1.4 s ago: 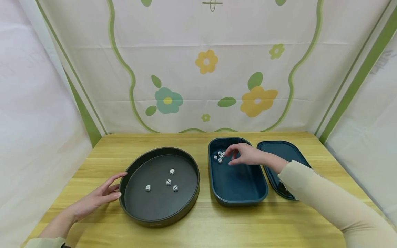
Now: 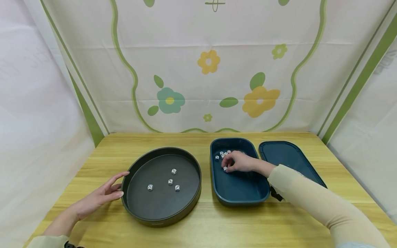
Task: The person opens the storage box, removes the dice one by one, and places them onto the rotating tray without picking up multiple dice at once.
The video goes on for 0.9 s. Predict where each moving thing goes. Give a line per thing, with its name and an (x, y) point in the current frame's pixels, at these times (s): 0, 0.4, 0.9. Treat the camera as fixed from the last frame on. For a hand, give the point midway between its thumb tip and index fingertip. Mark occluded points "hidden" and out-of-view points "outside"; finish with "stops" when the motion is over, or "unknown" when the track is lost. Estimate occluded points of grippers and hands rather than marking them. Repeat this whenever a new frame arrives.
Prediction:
small white die: (225, 169) (228, 164) (221, 153)
right hand: (225, 171) (227, 167) (219, 156)

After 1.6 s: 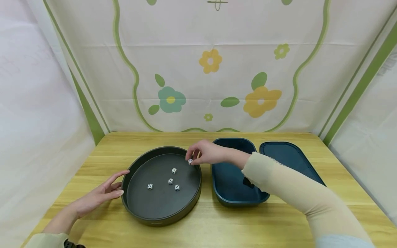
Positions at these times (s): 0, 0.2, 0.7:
small white die: (190, 161) (184, 164) (180, 173)
right hand: (188, 164) (181, 167) (177, 168)

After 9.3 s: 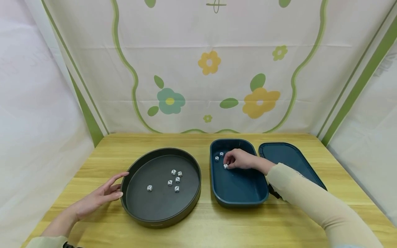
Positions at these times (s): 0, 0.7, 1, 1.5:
small white die: (226, 166) (222, 161) (213, 160) (192, 166)
right hand: (227, 168) (223, 163) (213, 162) (192, 169)

